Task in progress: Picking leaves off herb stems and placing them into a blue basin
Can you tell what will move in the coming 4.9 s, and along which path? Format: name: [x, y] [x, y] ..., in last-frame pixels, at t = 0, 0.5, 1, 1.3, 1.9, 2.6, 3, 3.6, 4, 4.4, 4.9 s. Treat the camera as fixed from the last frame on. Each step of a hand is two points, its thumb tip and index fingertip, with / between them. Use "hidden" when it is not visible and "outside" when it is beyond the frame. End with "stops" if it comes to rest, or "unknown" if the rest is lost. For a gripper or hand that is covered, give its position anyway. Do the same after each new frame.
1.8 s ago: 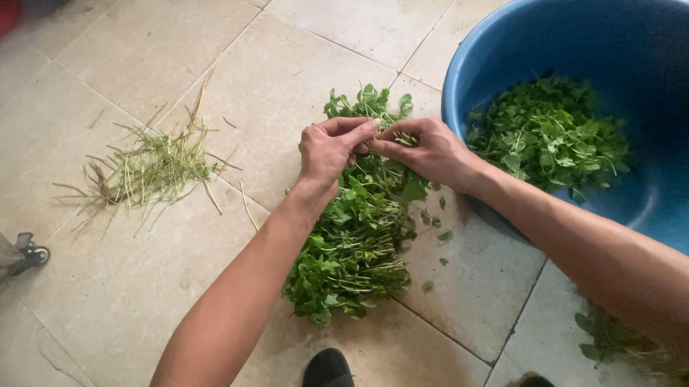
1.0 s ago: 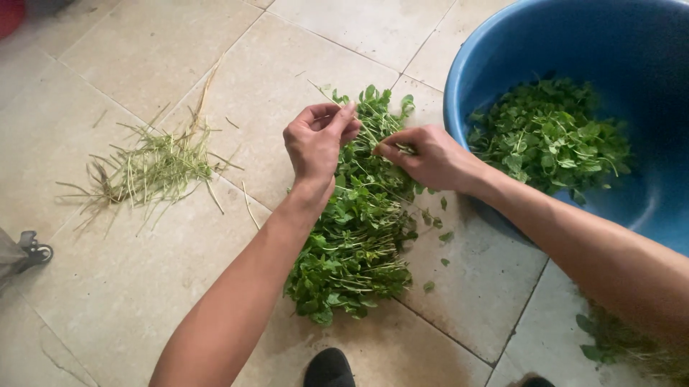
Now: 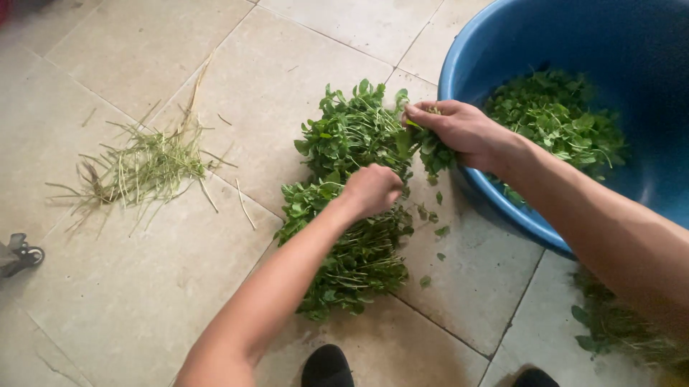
handful of herb leaves: [433, 148] [447, 143] [420, 158] [416, 166] [430, 154] hidden hidden hidden hidden hidden hidden
long leafy herb sprig: hidden [392, 153] [373, 133] [376, 127] [372, 120] [374, 128] [387, 126] [381, 104] [364, 100] [323, 91] hidden
small handful of herb leaves: hidden hidden hidden hidden hidden hidden hidden hidden hidden [420, 139] [437, 143]
left hand: [401, 193]/[401, 195] [388, 146]/[396, 139] [373, 110]/[366, 106] [372, 105]/[366, 104] [369, 102]/[360, 106] [369, 107]/[365, 105] [383, 101]/[373, 105] [387, 99]/[378, 97] [357, 88]/[352, 86] [315, 81]/[312, 78] [360, 234]/[364, 231]
right hand: [410, 109]/[404, 117] [424, 106]/[420, 118] [375, 134]/[375, 137] [382, 137]/[378, 141] [395, 129]/[385, 118] [554, 10]/[556, 3] [392, 129]/[393, 142] [396, 115]/[399, 132] [394, 123]/[399, 145] [405, 112]/[405, 123] [414, 112]/[409, 124]

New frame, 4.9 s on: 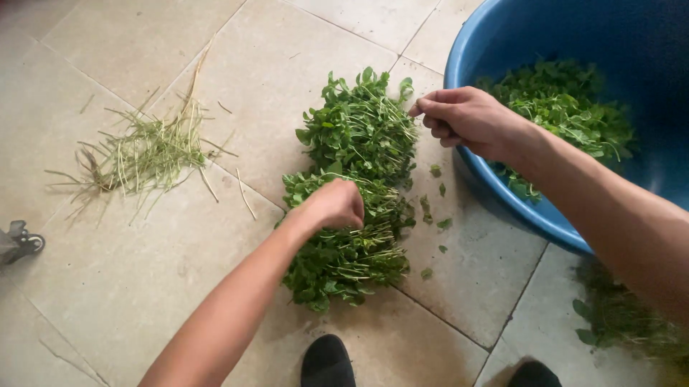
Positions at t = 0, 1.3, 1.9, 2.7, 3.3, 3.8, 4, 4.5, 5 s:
short leafy herb sprig: hidden [385, 138] [356, 122] [351, 101] [384, 108] hidden hidden hidden hidden
slender leafy herb sprig: hidden hidden hidden hidden hidden hidden hidden [364, 168] [376, 128]
small handful of herb leaves: [444, 134] hidden hidden [421, 118] [424, 123] [426, 128] [426, 135] [424, 137] [410, 128]
left hand: [362, 226]/[366, 223] [381, 144]/[387, 139] [349, 100]/[346, 103] [352, 92]/[345, 99] [380, 103]/[378, 103] [348, 157]/[351, 151] [358, 185]/[356, 188] [342, 173]/[346, 172] [377, 127]/[371, 124]
right hand: [421, 103]/[415, 114] [389, 121]/[388, 133] [397, 136]/[385, 144] [415, 92]/[415, 113] [398, 114]/[399, 120] [413, 107]/[409, 116] [408, 114]/[406, 123] [408, 118]/[407, 129] [376, 135]/[379, 134]

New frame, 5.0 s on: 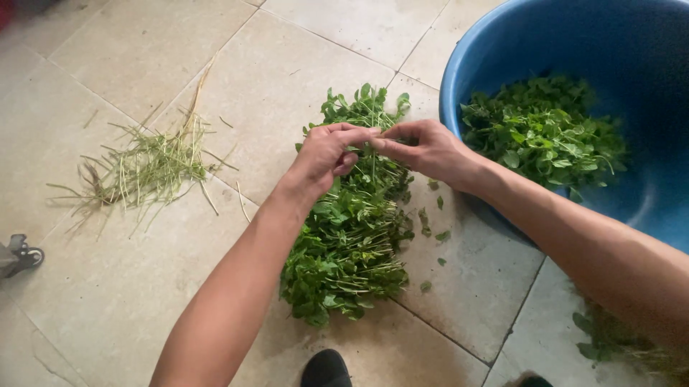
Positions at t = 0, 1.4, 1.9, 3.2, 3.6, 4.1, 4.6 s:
slender leafy herb sprig: [374, 140] [371, 129] [370, 115] hidden hidden hidden hidden
long leafy herb sprig: hidden hidden hidden hidden hidden [357, 168] [379, 167]
left hand: [375, 139]/[369, 136] [366, 112]/[355, 112] [368, 103]/[362, 100] [356, 166]/[364, 165] [341, 155]/[346, 155] [374, 146]/[366, 139] [374, 124]/[362, 123]
right hand: [374, 147]/[376, 146] [390, 138]/[388, 147] [393, 132]/[392, 148] [396, 138]/[400, 151] [401, 134]/[395, 142] [388, 141]/[382, 145] [378, 145]/[376, 152]

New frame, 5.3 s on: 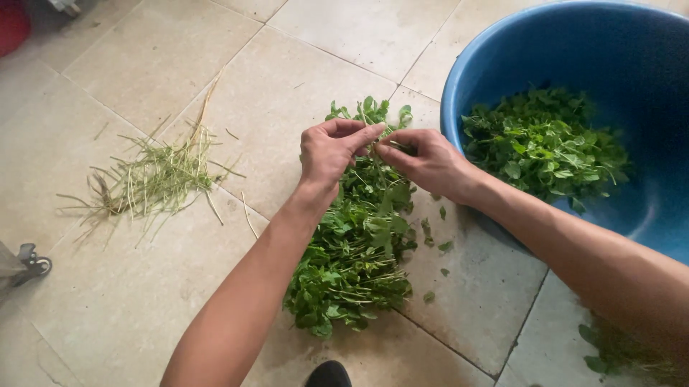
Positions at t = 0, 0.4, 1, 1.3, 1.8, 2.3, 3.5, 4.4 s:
long leafy herb sprig: [379, 172] [368, 157] [377, 156] [374, 143] [374, 137] [391, 135] [353, 110] [384, 123]
small handful of herb leaves: [405, 149] hidden hidden hidden hidden hidden [420, 139] [426, 121]
left hand: [380, 129]/[363, 129] [367, 116]/[351, 119] [380, 134]/[369, 128] [367, 139]/[366, 131] [372, 140]/[370, 132] [392, 122]/[380, 115] [342, 86]/[332, 97] [400, 116]/[388, 120]
right hand: [379, 153]/[375, 152] [387, 133]/[398, 158] [384, 155]/[379, 163] [386, 148]/[384, 165] [390, 144]/[386, 161] [409, 150]/[388, 147] [404, 149]/[401, 142] [410, 125]/[404, 117]

